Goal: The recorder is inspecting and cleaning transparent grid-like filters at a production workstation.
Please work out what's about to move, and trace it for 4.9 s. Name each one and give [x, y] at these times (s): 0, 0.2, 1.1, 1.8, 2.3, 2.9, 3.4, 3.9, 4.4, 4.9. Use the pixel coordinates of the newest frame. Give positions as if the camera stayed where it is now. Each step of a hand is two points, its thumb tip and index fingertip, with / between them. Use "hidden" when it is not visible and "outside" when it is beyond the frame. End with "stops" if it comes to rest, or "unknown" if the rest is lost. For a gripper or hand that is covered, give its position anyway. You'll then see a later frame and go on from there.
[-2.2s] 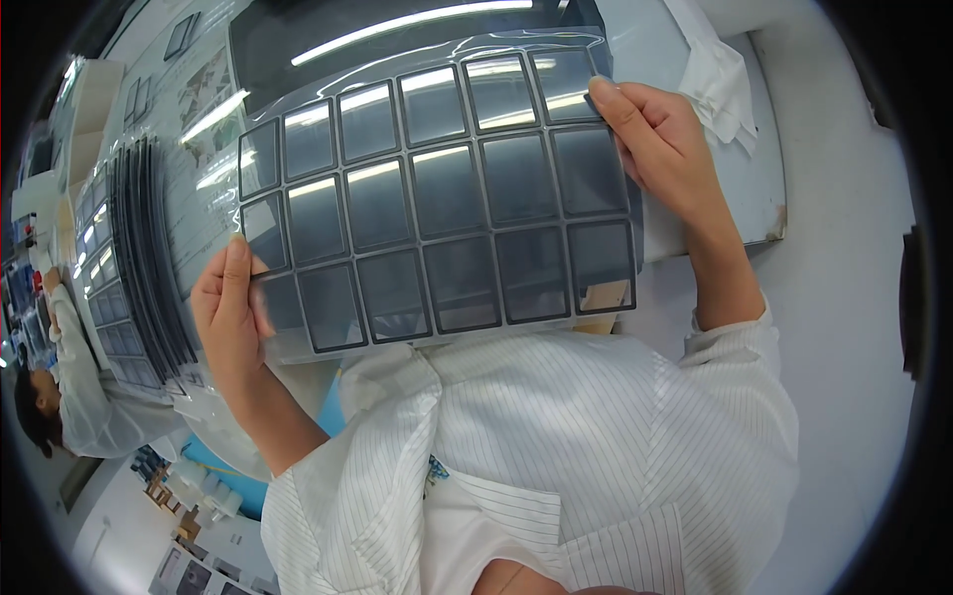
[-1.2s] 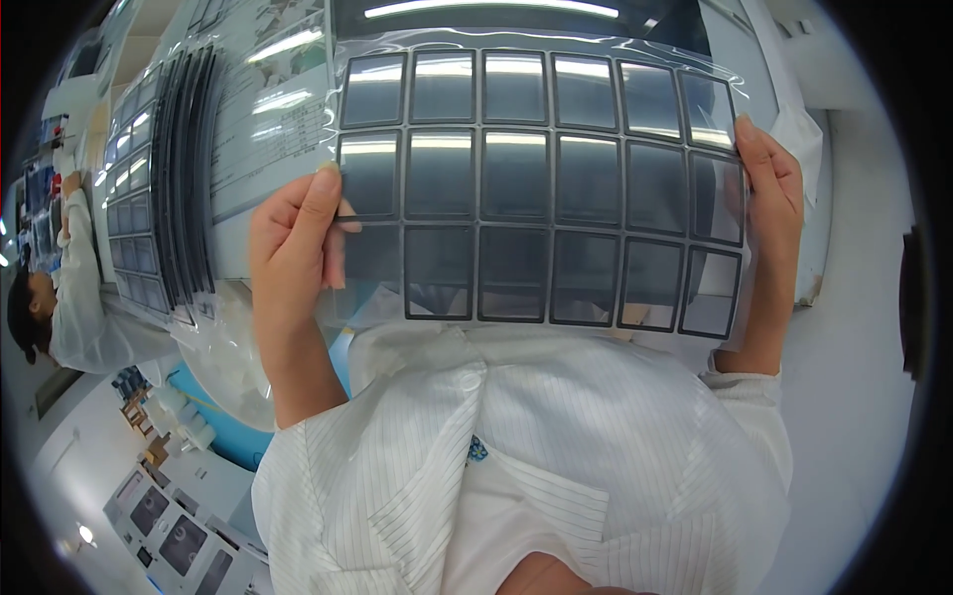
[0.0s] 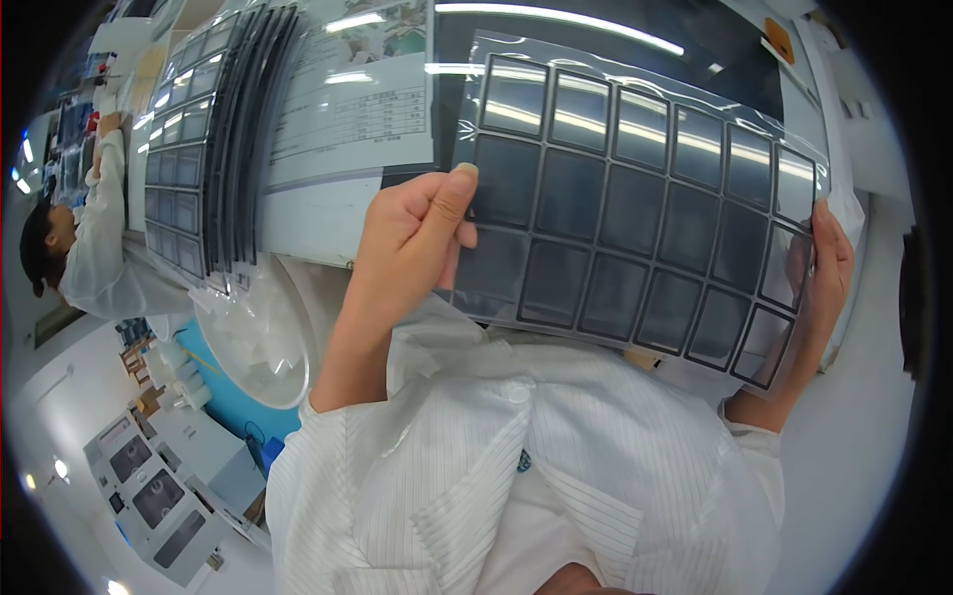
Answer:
transparent filter sheet with black grid: [643, 213] [654, 215] [626, 225] [635, 232] [652, 241] [682, 231] [663, 227] [691, 280] [779, 251] [772, 295]
left hand: [464, 169]/[466, 228] [472, 169]/[467, 235] [457, 146]/[445, 217] [447, 138]/[449, 198] [426, 136]/[422, 195] [412, 147]/[423, 194] [428, 156]/[442, 180] [449, 153]/[469, 175] [693, 198]/[657, 221] [634, 79]/[587, 94]
right hand: [819, 205]/[806, 236] [822, 208]/[808, 234] [808, 193]/[790, 184] [806, 192]/[786, 195] [797, 191]/[779, 206] [797, 194]/[777, 218] [797, 193]/[802, 188] [792, 137]/[793, 108] [863, 233]/[871, 204] [821, 105]/[827, 87]

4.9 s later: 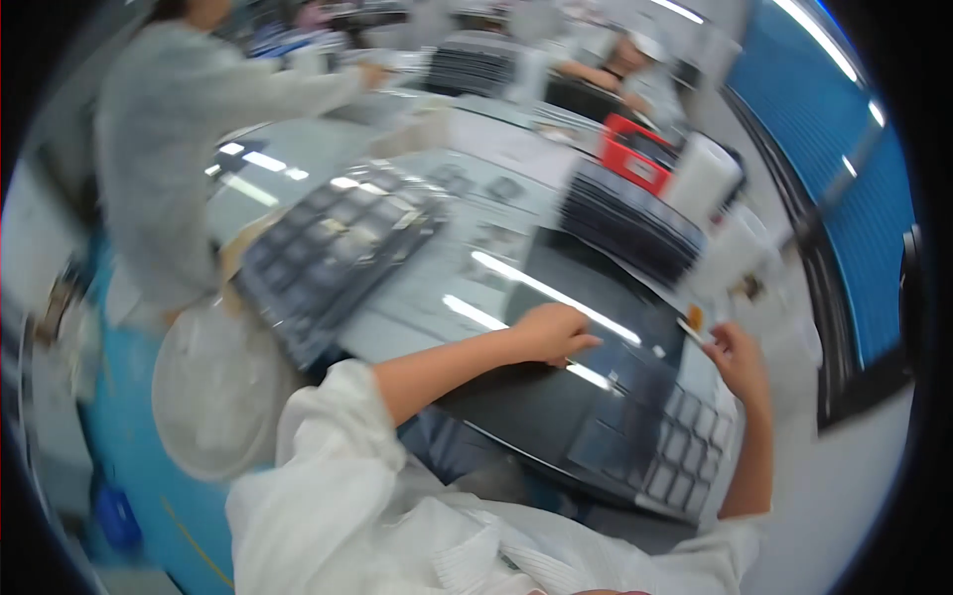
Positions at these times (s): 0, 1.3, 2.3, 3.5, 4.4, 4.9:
transparent filter sheet with black grid: [655, 431] [623, 373] stops
transparent filter sheet with black grid: [331, 245] [331, 245] [326, 223] [431, 262] [537, 352] [510, 378]
left hand: [596, 341]/[567, 347] [393, 223]/[384, 224] [429, 189]/[423, 191] [299, 265]/[275, 243] [426, 314]/[426, 326] [423, 343]/[417, 350]
right hand: [708, 345]/[716, 333] [594, 351]/[599, 338] [574, 433]/[593, 430] [552, 213]/[528, 213] [656, 319]/[650, 343] [614, 363]/[614, 395]

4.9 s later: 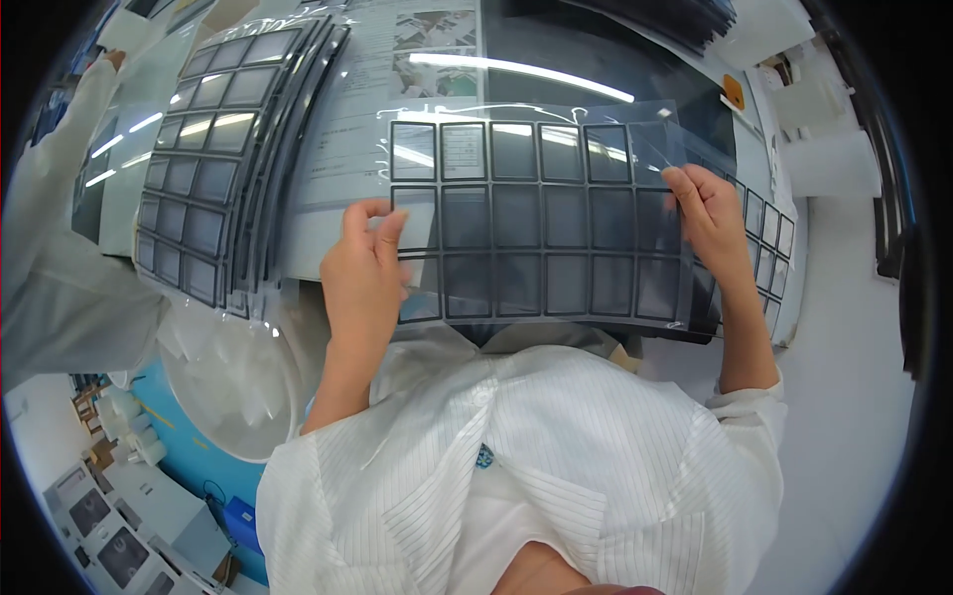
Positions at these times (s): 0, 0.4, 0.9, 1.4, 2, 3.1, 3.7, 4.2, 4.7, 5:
transparent filter sheet with black grid: [536, 219] [560, 238] [585, 279] [580, 271] [579, 265] [589, 276] [544, 215] [526, 209] stops
white wiping cloth: hidden hidden hidden hidden hidden hidden hidden [777, 225] [781, 220] [817, 187]
left hand: [393, 215]/[391, 224] [381, 222]/[398, 254] [460, 272]/[458, 308] [447, 260]/[471, 275] [444, 242]/[473, 274] [465, 261]/[492, 289] [385, 172]/[399, 173] [389, 178]/[387, 170] [386, 170]/[382, 165] [385, 172]/[377, 169]
right hand: [668, 167]/[673, 207] [713, 195]/[709, 235] [752, 232]/[743, 262] [757, 240]/[747, 272] [753, 237]/[744, 262] [746, 245]/[735, 258] [684, 185]/[682, 215] [786, 201]/[793, 207] [785, 190]/[790, 190] [844, 216]/[846, 220]

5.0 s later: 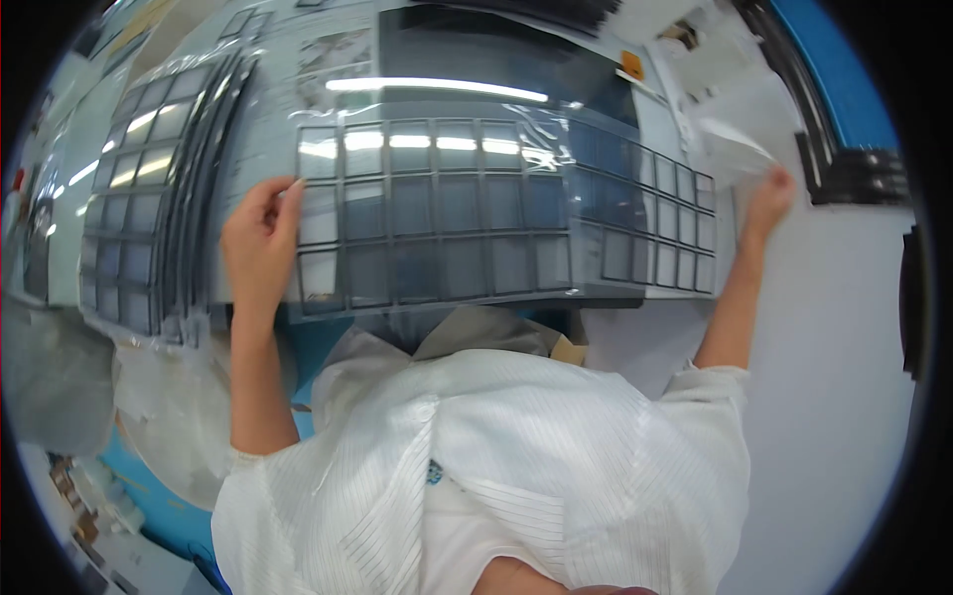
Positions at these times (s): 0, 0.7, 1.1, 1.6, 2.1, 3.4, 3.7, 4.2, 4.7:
transparent filter sheet with black grid: [435, 208] [419, 212] [408, 213] [395, 230] [390, 218] [435, 211] [444, 205] [439, 208] [422, 216]
white wiping cloth: [740, 146] [450, 69] [401, 95] [314, 177] [332, 154] [734, 185] [714, 181] stops
left hand: [298, 189]/[292, 189] [302, 206]/[287, 194] [309, 214]/[294, 202] [312, 213]/[291, 217] [311, 213]/[289, 215] [282, 182]/[273, 184] [297, 166]/[278, 177] [291, 159]/[281, 171] [294, 161]/[288, 149]
right hand: [772, 166]/[776, 171] [461, 38]/[470, 24] [386, 76]/[389, 66] [322, 177]/[308, 165] [356, 143]/[336, 136] [755, 152]/[777, 152] [723, 145]/[738, 125] [586, 165]/[581, 131] [364, 224]/[310, 164]

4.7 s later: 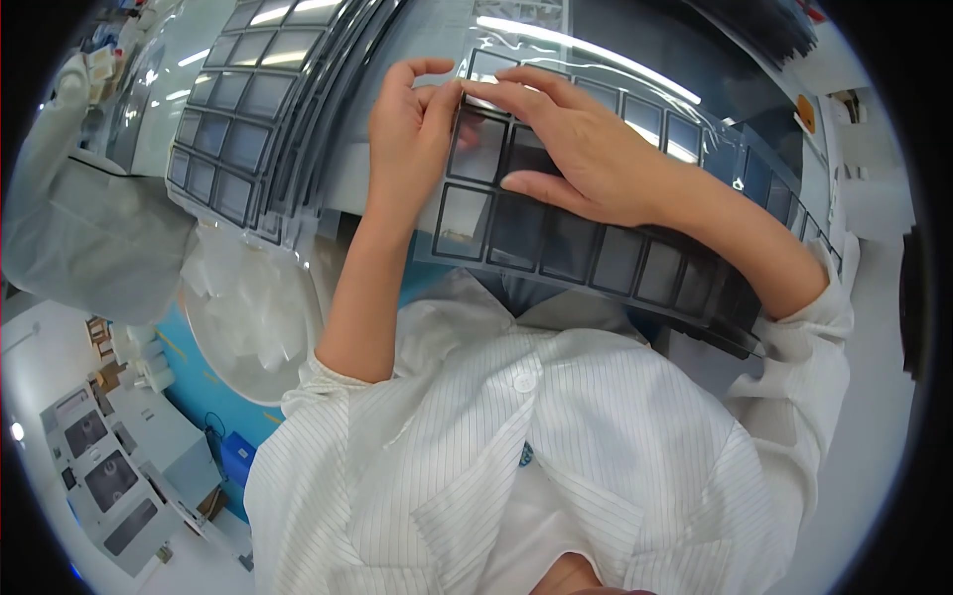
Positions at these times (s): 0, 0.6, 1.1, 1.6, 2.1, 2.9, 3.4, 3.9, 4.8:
transparent filter sheet with black grid: [584, 186] [580, 188] [598, 187] [594, 187] [587, 181] [592, 182] [592, 177] [605, 223] [619, 255]
left hand: [459, 83]/[452, 69] [457, 79]/[452, 78] [473, 124]/[454, 140] [468, 118]/[451, 136] [469, 116]/[451, 137] [478, 120]/[456, 131] [439, 128]/[435, 141] [418, 131]/[428, 162] [444, 163]/[453, 198]
right hand: [525, 174]/[486, 92] [651, 169]/[608, 118] [776, 174]/[774, 129] [604, 275]/[578, 194] [618, 281]/[594, 203] [591, 350]/[545, 299] [805, 183]/[815, 151] [772, 182]/[762, 224] [777, 222]/[771, 262]

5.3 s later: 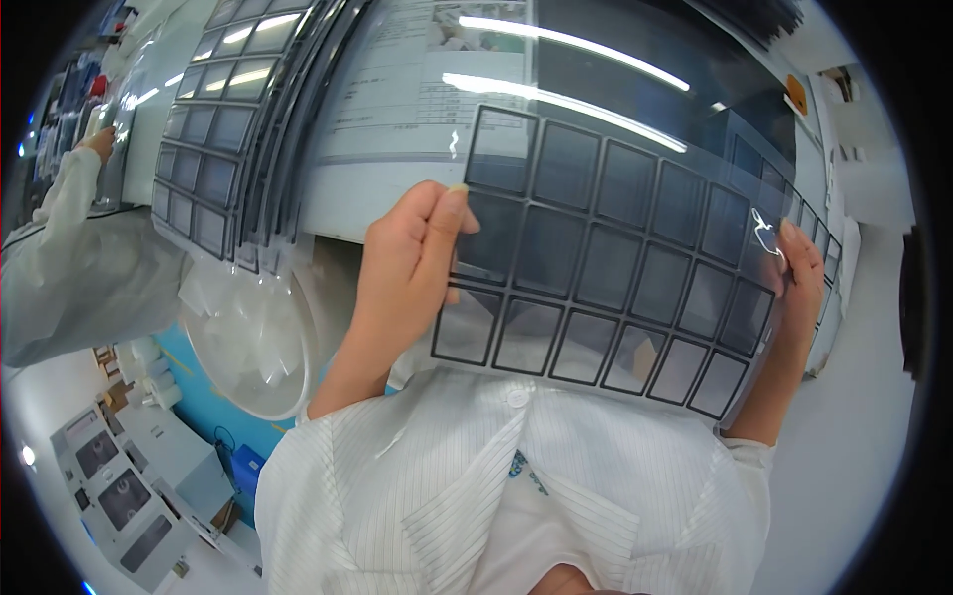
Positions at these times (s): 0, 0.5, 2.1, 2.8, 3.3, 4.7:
transparent filter sheet with black grid: [603, 268] [609, 248] [599, 222] [588, 208] [576, 208] [771, 259]
left hand: [456, 194]/[468, 231] [457, 164]/[478, 205] [405, 118]/[422, 157] [435, 119]/[440, 166] [404, 135]/[427, 166] [727, 198]/[685, 197]
right hand: [787, 221]/[786, 261] [794, 206]/[791, 244] [764, 159]/[752, 173] [767, 155]/[753, 164] [752, 151]/[724, 171] [835, 269]/[837, 257]

